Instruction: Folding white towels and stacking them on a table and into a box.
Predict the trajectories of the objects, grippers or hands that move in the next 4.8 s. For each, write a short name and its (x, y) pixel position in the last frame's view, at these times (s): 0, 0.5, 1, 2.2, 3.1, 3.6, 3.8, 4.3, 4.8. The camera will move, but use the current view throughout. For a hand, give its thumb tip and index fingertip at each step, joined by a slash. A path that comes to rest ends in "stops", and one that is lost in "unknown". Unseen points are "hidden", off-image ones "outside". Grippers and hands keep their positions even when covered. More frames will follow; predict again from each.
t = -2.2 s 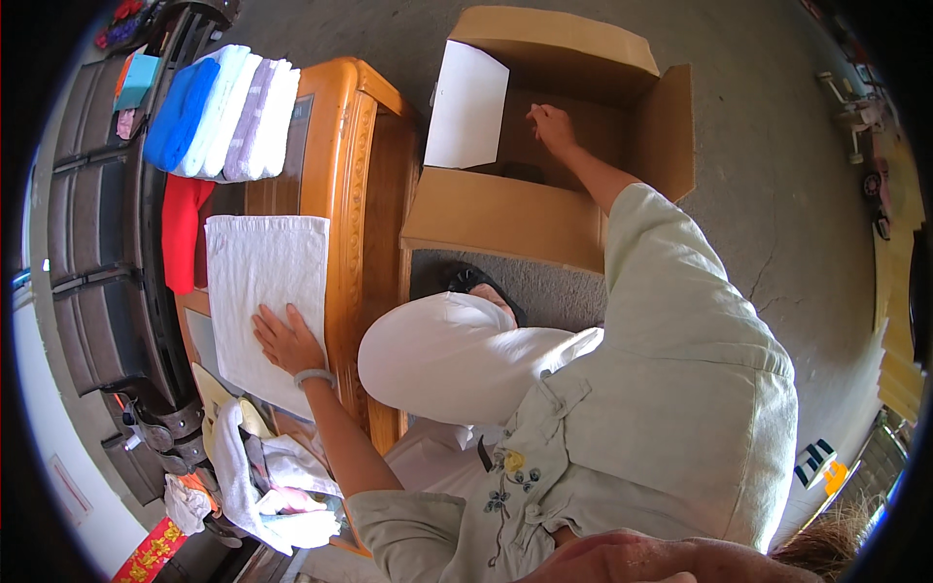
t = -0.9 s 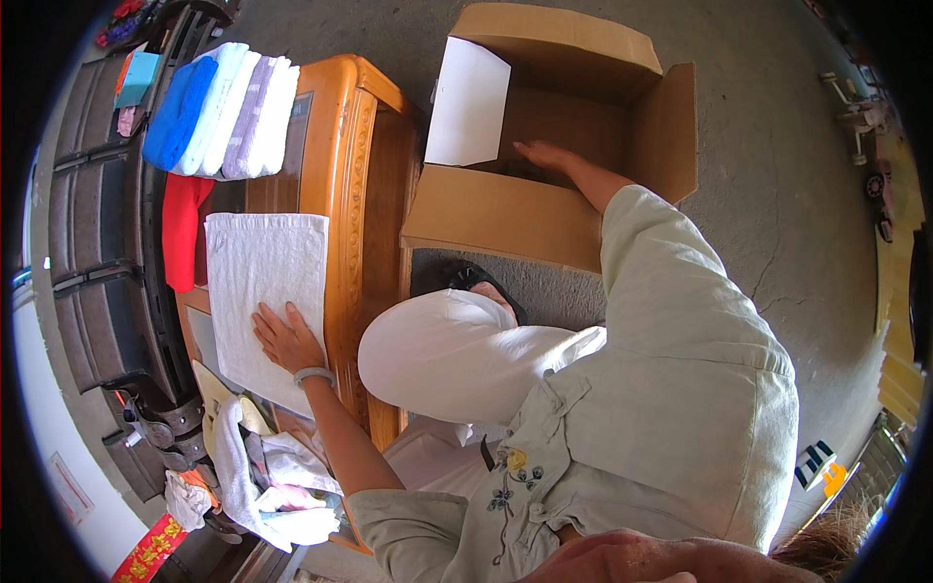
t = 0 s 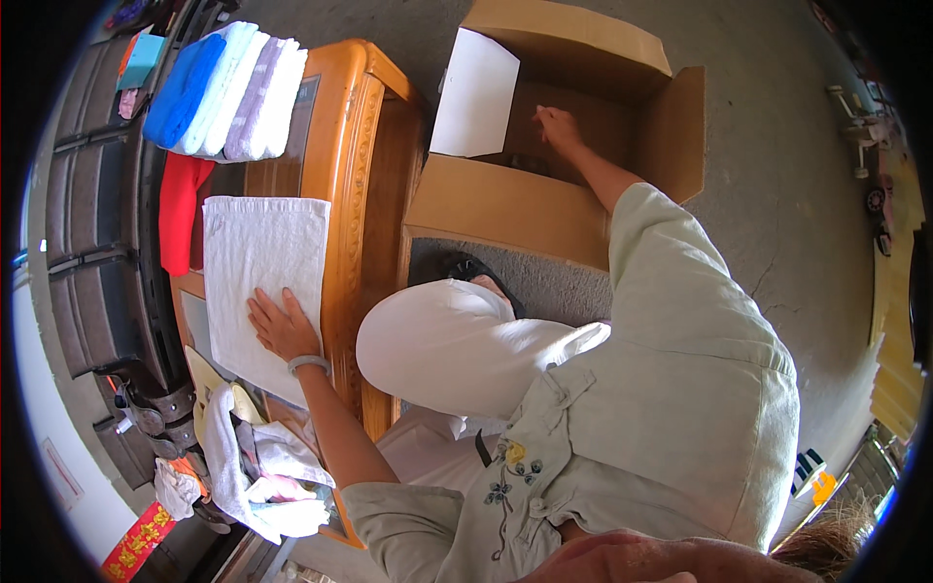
right hand: (536, 107)/(533, 121) (534, 115)/(535, 127) (536, 100)/(533, 111) (520, 134)/(527, 142) (539, 112)/(534, 122) (546, 104)/(542, 113) (540, 88)/(534, 97) (542, 113)/(541, 122) (543, 115)/(542, 123)

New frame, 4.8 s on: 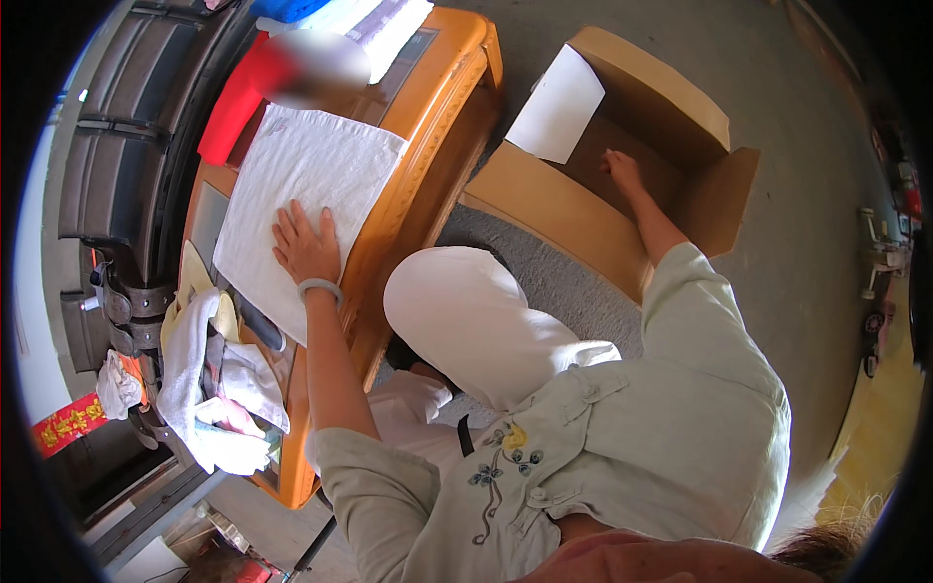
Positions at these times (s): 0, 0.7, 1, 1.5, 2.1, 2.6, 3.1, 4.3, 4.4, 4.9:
left hand: (325, 216)/(290, 205) (329, 215)/(294, 205) (329, 216)/(293, 206) (285, 266)/(256, 258) (274, 220)/(246, 223) unknown
right hand: (603, 150)/(598, 158) (360, 162)/(350, 143) (330, 187)/(322, 153) (333, 182)/(324, 149) (349, 175)/(340, 153) (612, 128)/(605, 126) (589, 158)/(590, 171) (596, 180)/(601, 181) (600, 179)/(605, 178) (443, 122)/(429, 106)

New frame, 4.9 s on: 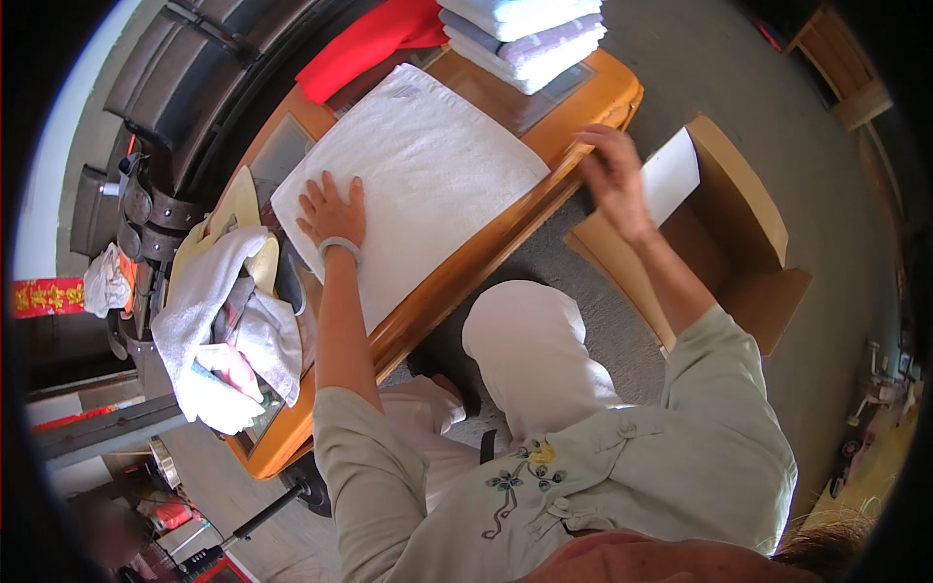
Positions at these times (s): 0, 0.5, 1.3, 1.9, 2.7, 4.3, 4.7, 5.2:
white towel: (405, 187) (405, 187) (405, 187) (405, 187) (405, 187) (399, 216) (396, 192) (397, 189)
left hand: (355, 184)/(322, 176) (359, 189)/(323, 179) (310, 188)/(279, 183) (317, 187)/(290, 178) (376, 240)/(335, 228) (304, 291)/(312, 278) (303, 237)/(304, 233) (303, 232)/(306, 234)
right hand: (582, 161)/(579, 141) (375, 145)/(372, 115) (362, 138)/(359, 105) (441, 168)/(434, 132) (429, 208)/(413, 171) (497, 105)/(491, 102) (439, 89)/(448, 81) (435, 85)/(447, 73)

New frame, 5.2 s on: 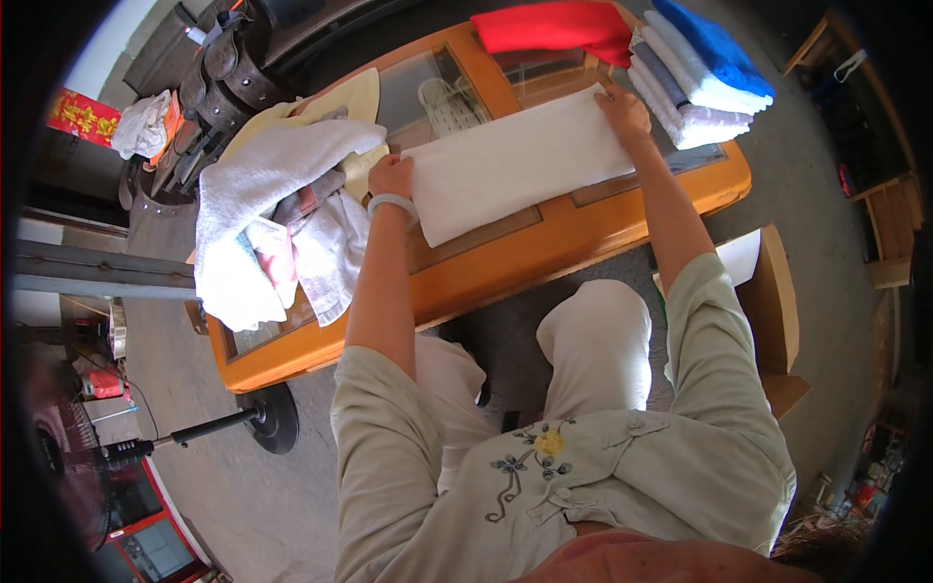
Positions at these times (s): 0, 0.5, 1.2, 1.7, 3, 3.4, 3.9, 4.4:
left hand: (408, 158)/(406, 161) (472, 173)/(458, 144) (472, 179)/(434, 154) (485, 170)/(446, 149) (459, 166)/(429, 145) (458, 167)/(429, 146) (534, 139)/(504, 116) (485, 168)/(452, 142)
right hand: (595, 95)/(606, 90) (496, 172)/(488, 142) (523, 149)/(528, 112) (565, 129)/(572, 98) (482, 163)/(475, 132) (556, 132)/(561, 99) (562, 128)/(571, 98) (567, 127)/(574, 98)

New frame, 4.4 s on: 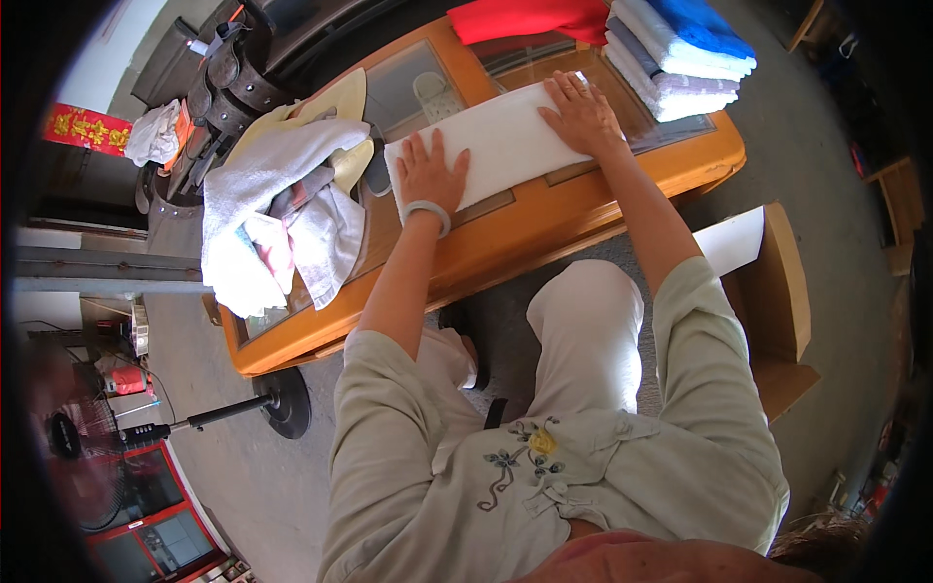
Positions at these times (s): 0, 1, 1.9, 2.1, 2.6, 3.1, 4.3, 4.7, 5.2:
white towel: (503, 144) (503, 144) (503, 144) (503, 146) (458, 163) (427, 174) (500, 147) (504, 149) (495, 157)
right hand: (545, 109)/(552, 80) (532, 113)/(542, 80) (561, 125)/(572, 91) (562, 122)/(573, 88) (544, 150)/(556, 117) (454, 178)/(447, 150) (530, 117)/(527, 110) (538, 124)/(532, 112) (503, 136)/(500, 106)

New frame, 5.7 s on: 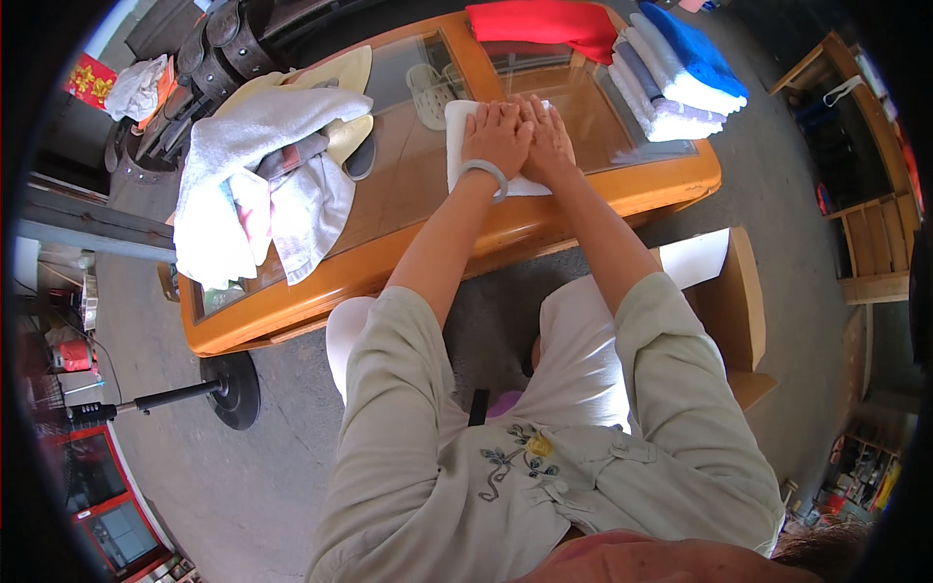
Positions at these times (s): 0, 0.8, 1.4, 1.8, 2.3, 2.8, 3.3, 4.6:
white towel: (503, 147) (503, 147) (503, 147) (511, 144) (562, 100) (572, 94) (582, 96) (582, 96)
white towel: (248, 125) (248, 125) (248, 125) (248, 125) (248, 125) (257, 127) (471, 128) (431, 125)
left hand: (535, 131)/(519, 105) (491, 130)/(462, 107) (488, 154)/(465, 126) (468, 155)/(456, 129) (247, 164)/(257, 168) (230, 153)/(244, 158) (448, 193)/(442, 171) (289, 144)/(296, 137)
right hand: (513, 142)/(512, 106) (508, 132)/(511, 103) (505, 144)/(511, 114) (496, 190)/(489, 142) (550, 129)/(552, 94) (590, 119)/(582, 95) (504, 101)/(481, 100) (545, 83)/(540, 84)

